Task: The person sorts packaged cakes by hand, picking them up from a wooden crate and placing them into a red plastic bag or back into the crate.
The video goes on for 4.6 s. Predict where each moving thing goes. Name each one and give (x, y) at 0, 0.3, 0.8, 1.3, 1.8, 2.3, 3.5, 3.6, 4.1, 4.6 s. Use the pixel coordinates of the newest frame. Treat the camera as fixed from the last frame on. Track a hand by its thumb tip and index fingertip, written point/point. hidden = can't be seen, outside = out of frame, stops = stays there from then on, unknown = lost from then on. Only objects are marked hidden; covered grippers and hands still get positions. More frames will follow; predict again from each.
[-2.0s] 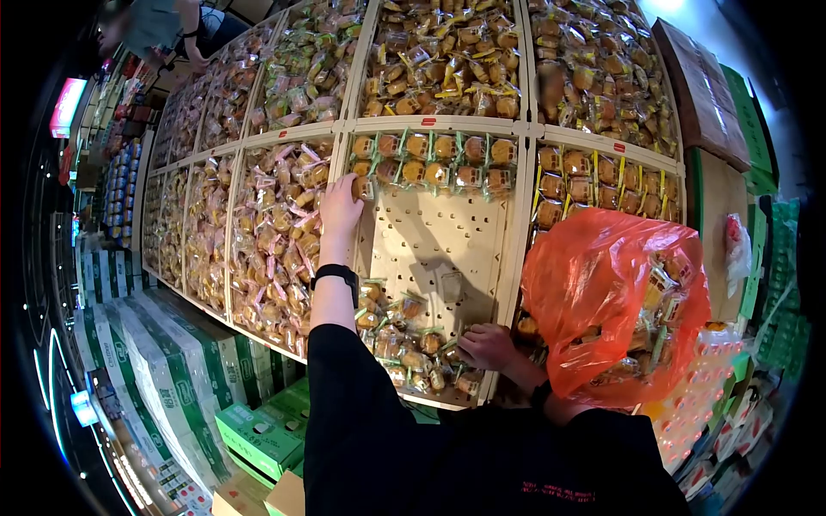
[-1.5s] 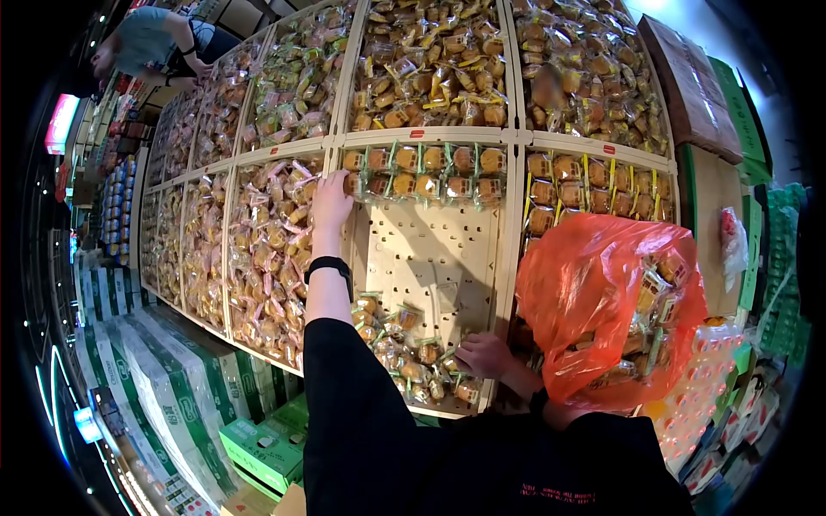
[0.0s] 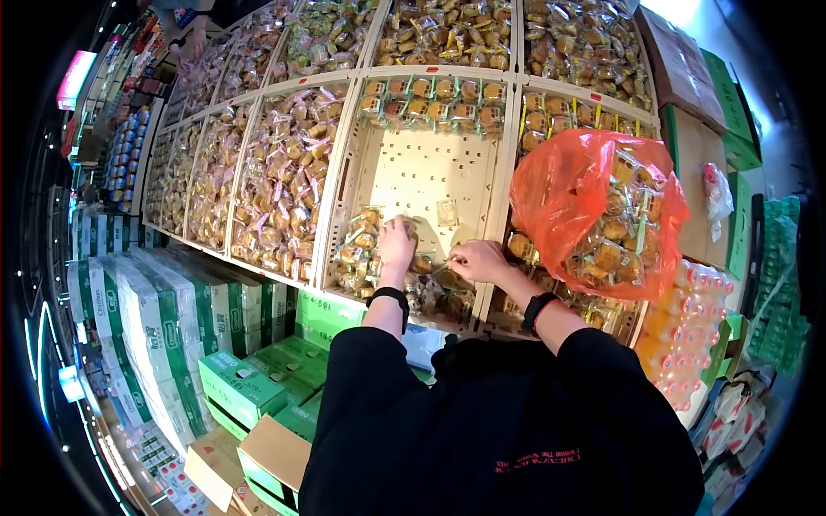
wrapped cake with green trim: (405, 231) (431, 243) (448, 296) (442, 294) (410, 260) (389, 121) (394, 104) stops
left hand: (413, 233)/(401, 213) (411, 231)/(423, 232) (430, 288)/(437, 286) (429, 290)/(434, 288) (417, 251)/(418, 249) (398, 132)/(387, 109) (415, 124)/(408, 90) (417, 126)/(412, 92) (435, 180)/(436, 158) (434, 272)/(427, 252)
right hand: (452, 260)/(455, 255) (453, 241)/(456, 225) (454, 277)/(455, 276) (452, 287)/(454, 284) (424, 265)/(428, 255) (454, 247)/(460, 245) (456, 247)/(462, 247) (456, 247)/(462, 247) (455, 246)/(462, 248) (453, 254)/(458, 252)

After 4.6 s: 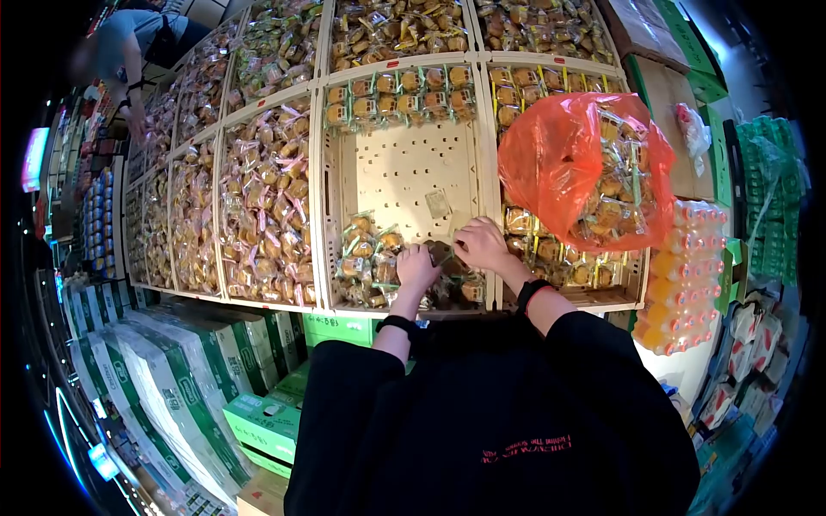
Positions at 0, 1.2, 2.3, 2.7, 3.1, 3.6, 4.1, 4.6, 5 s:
wrapped cake with green trim: (435, 254) (449, 253) (451, 241) (417, 146) (393, 93) (383, 102) stops
left hand: (439, 264)/(427, 246) (446, 269)/(437, 254) (457, 248)/(443, 224) (421, 154)/(407, 127) (395, 99)/(393, 79) (381, 103)/(384, 89) (381, 107)/(383, 87) (395, 258)/(387, 240) (428, 286)/(417, 261)
right hand: (456, 243)/(460, 240) (471, 232)/(464, 236) (478, 227)/(481, 223) (469, 245)/(472, 240) (467, 241)/(474, 239) (467, 236)/(472, 235) (467, 240)/(471, 237) (465, 240)/(470, 242) (467, 247)/(469, 245)

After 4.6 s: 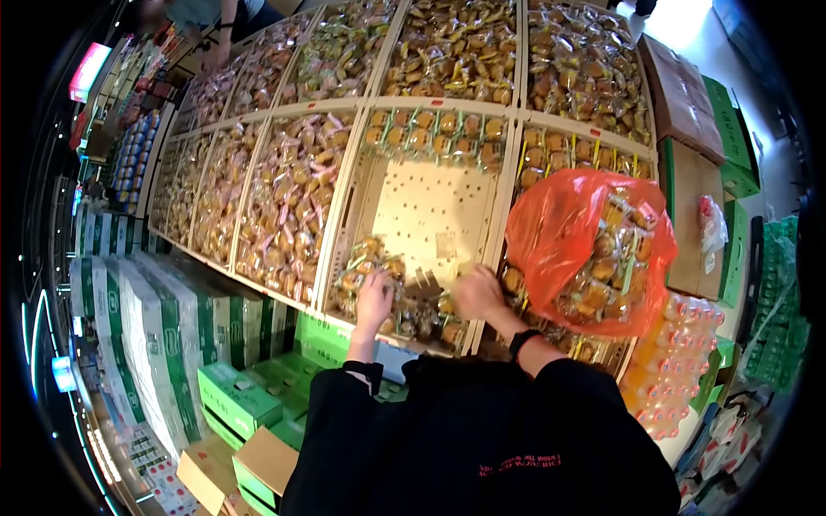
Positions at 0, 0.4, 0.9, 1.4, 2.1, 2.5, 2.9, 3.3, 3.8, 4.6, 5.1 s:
wrapped cake with green trim: hidden (403, 304) (424, 303) (446, 301) (428, 288) (427, 262) (435, 173) (439, 143) stops
left hand: (391, 285)/(389, 267) (414, 318)/(411, 293) (423, 319)/(418, 301) (445, 320)/(438, 293) (432, 287)/(437, 288) (437, 273)/(418, 252) (440, 183)/(438, 159) (437, 144)/(443, 129) (445, 149)/(451, 122) (485, 136)/(475, 105) (481, 177)/(474, 148)
right hand: (458, 286)/(463, 289) (458, 293)/(461, 291) (454, 297)/(454, 290) (456, 289)/(460, 287) (446, 307)/(445, 298) (458, 293)/(460, 286) (461, 293)/(464, 290) stops

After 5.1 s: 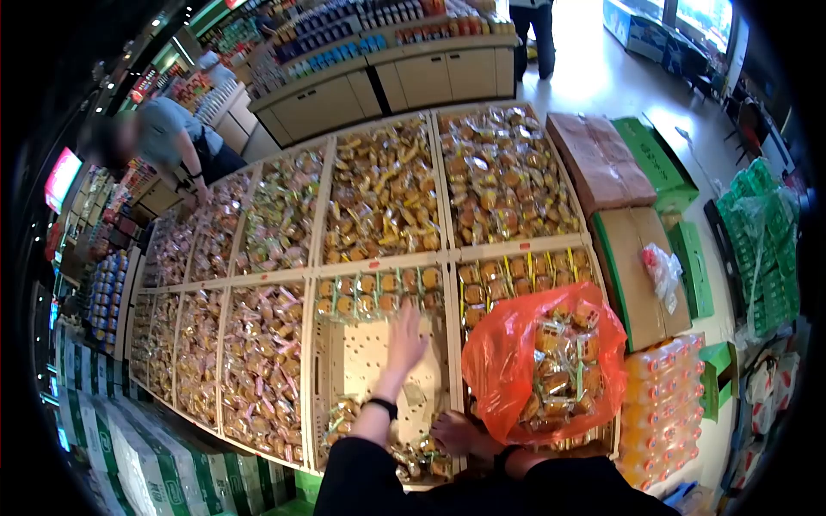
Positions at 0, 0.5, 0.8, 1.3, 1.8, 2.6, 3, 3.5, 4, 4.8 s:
wrapped cake with green trim: hidden hidden hidden hidden (401, 445) (433, 444) (451, 441) (450, 435) (487, 436) (413, 412)
left hand: (427, 329)/(414, 304) (436, 444)/(429, 427) (434, 457)/(428, 447) (416, 458)/(408, 449) (410, 451)/(397, 434) (406, 439)/(403, 440) (421, 439)/(418, 428) (451, 441)/(438, 429) (480, 451)/(473, 440) (423, 419)/(407, 398)
right hand: (438, 436)/(439, 432) (436, 437)/(444, 434) (435, 435)/(444, 433) (435, 439)/(452, 438) (425, 439)/(420, 429) (432, 460)/(430, 435) (454, 458)/(455, 435) (467, 440)/(464, 410) (505, 421)/(479, 407) (459, 420)/(440, 416)

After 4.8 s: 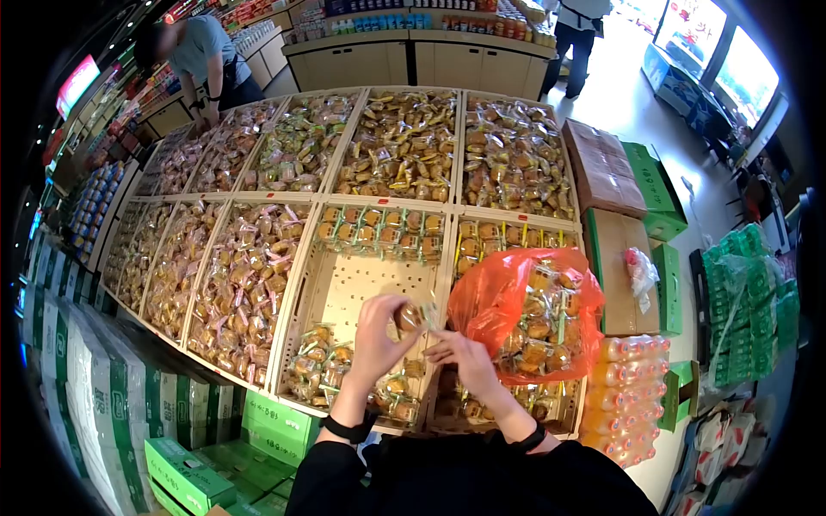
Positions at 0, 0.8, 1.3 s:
wrapped cake with green trim: (410, 316) (409, 238) hidden
left hand: (417, 328)/(410, 297) (408, 245)/(411, 227) (408, 244)/(405, 217)
right hand: (451, 334)/(431, 332) (394, 375)/(401, 372) (400, 376)/(402, 374)

